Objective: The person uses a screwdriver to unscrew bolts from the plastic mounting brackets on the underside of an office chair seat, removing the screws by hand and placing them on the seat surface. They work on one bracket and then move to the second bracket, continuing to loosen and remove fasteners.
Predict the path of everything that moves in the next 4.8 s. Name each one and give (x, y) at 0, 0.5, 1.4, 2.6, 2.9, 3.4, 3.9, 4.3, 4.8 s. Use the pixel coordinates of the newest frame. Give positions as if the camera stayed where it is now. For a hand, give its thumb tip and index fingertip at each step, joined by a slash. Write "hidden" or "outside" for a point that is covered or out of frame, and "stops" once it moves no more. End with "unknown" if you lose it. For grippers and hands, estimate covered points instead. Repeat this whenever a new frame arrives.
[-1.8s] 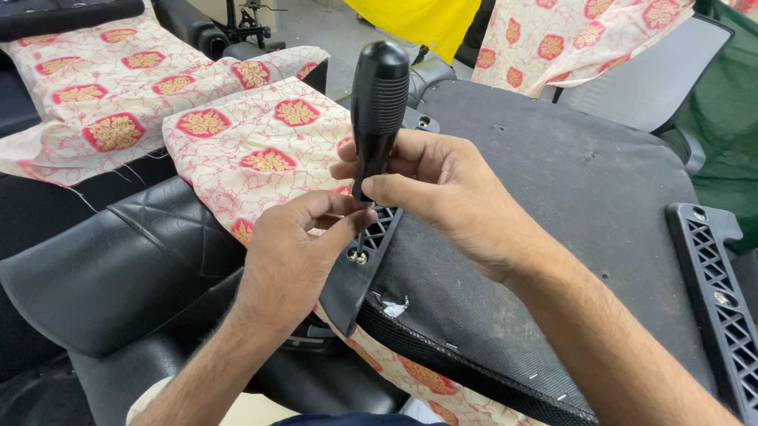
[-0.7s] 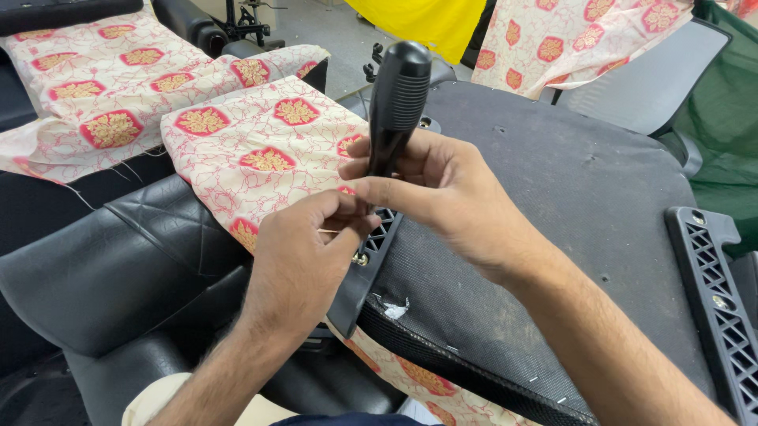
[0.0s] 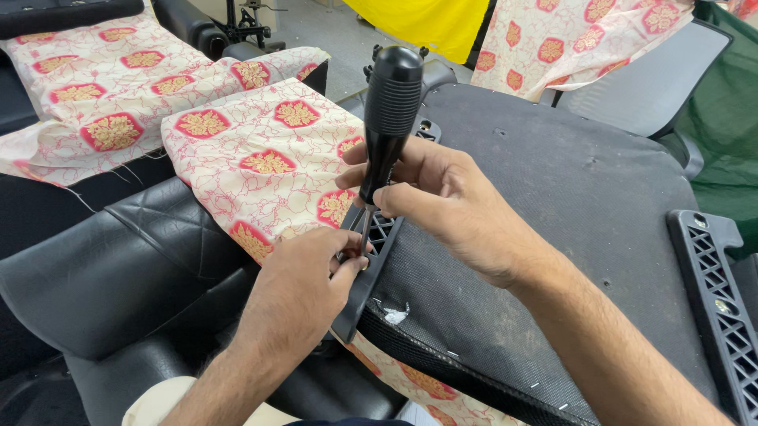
black-handled screwdriver: (384, 144) (391, 147) (366, 150) (402, 151) (404, 154) (387, 156) (390, 150) (398, 143) (382, 158)
left hand: (361, 260)/(361, 253) (373, 220)/(372, 215) (367, 235)/(367, 225) (387, 267)/(376, 257) stops
right hand: (379, 199)/(354, 165) (365, 203)/(363, 179) (365, 204)/(347, 176) (364, 201)/(373, 170) (378, 195)/(358, 168) (361, 206)/(361, 178) (367, 198)/(367, 177) (383, 196)/(367, 173) (371, 214)/(354, 183)

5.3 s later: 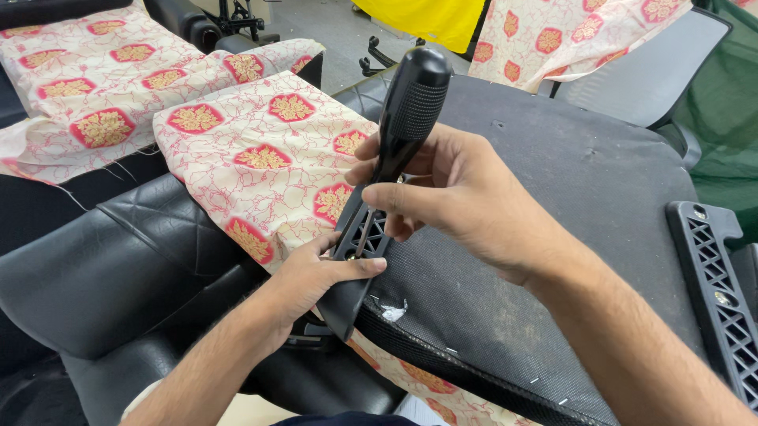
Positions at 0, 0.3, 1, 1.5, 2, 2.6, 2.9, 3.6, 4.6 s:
black-handled screwdriver: (400, 142) (389, 150) (396, 152) (382, 160) (397, 152) (378, 169) (372, 171) stops
left hand: (380, 263)/(369, 251) (363, 267)/(348, 242) (365, 257)/(356, 248) (365, 259)/(359, 250) (366, 261)/(364, 250) (361, 265)/(364, 256) (361, 266)/(363, 255) (364, 269)/(357, 258) (367, 246)/(367, 233)
right hand: (370, 200)/(363, 170) (368, 207)/(364, 181) (368, 212)/(364, 187) (366, 217)/(351, 185) (369, 211)/(369, 183) (357, 224)/(352, 199) (363, 225)/(343, 200) (367, 215)/(346, 192) (365, 215)/(341, 200)

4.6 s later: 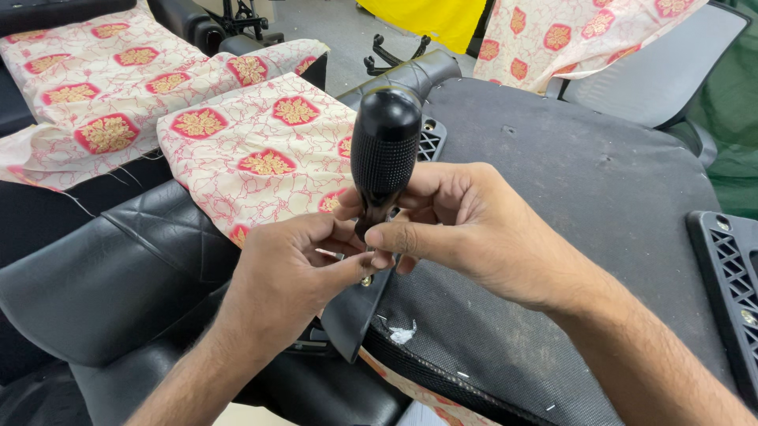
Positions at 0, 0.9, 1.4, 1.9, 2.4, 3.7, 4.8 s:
black-handled screwdriver: (380, 183) (385, 181) (378, 168) (389, 183) (392, 186) (409, 183) (461, 194)
left hand: (377, 261)/(377, 247) (370, 286)/(366, 265) (369, 282)/(363, 269) (375, 242)/(366, 236) (373, 249)/(373, 235) (369, 273)/(362, 264) (448, 237)/(424, 193)
right hand: (376, 234)/(351, 216) (377, 233)/(354, 210) (375, 225)/(348, 195) (370, 238)/(355, 204) (372, 242)/(364, 210) (385, 230)/(366, 187) (461, 192)/(458, 206)

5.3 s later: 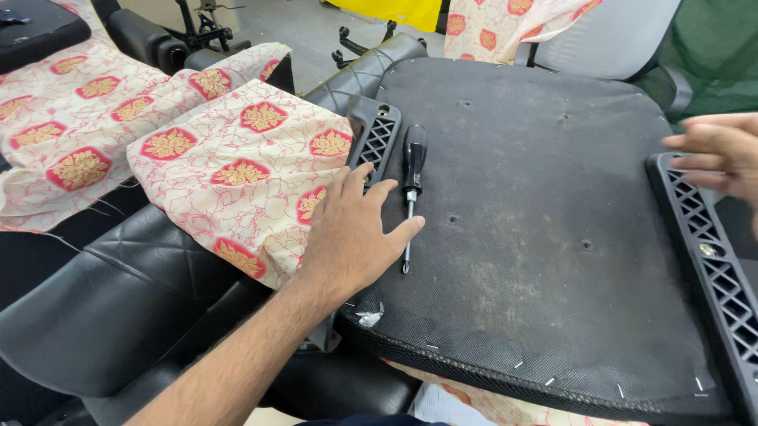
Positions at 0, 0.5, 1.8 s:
left hand: (415, 226)/(389, 180) (401, 227)/(386, 176) (515, 191)/(500, 145)
right hand: (670, 139)/(663, 142) (737, 230)/(741, 231) (742, 175)/(728, 169)

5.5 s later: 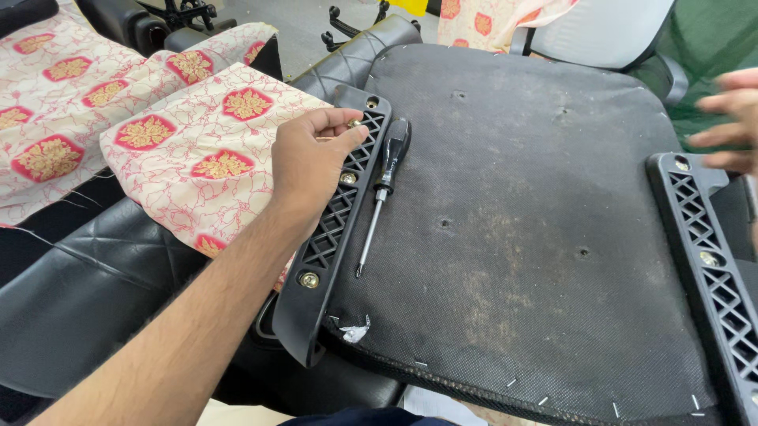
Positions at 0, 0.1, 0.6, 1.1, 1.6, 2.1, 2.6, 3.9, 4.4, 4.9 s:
black-handled screwdriver: (385, 187) (385, 187) (385, 187) (385, 187) (385, 187) (395, 179) (436, 154) outside outside outside
brass bolt: (354, 124) (356, 119) (366, 93) (378, 93) (378, 97) (378, 97) (378, 97) (371, 94) (376, 98) (375, 99)
left hand: (363, 130)/(360, 118) (362, 125)/(358, 112) (365, 95)/(361, 88) (378, 99)/(377, 88) (376, 93)/(374, 117) (377, 95)/(379, 114) (374, 101)/(382, 124) stops
right hand: (699, 106)/(687, 97) (593, 110)/(579, 105) (431, 175)/(427, 174) (435, 174)/(429, 171) (433, 174)/(427, 169) (390, 156)/(421, 165) (447, 127)/(435, 153) outside outside outside

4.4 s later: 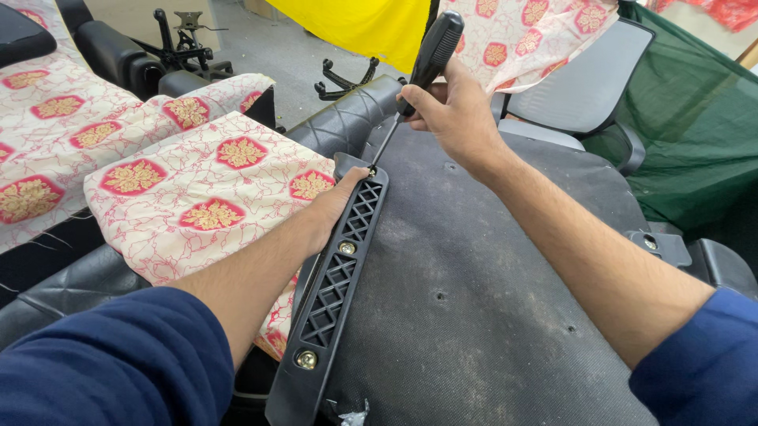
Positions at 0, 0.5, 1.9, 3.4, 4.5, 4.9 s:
black-handled screwdriver: (415, 90) (399, 87) (395, 77) (416, 79) stops
right hand: (408, 88)/(415, 75) (392, 91)/(401, 76) (386, 87)/(392, 82) (398, 86)/(412, 92) (395, 88)/(399, 77) (391, 89)/(403, 81)

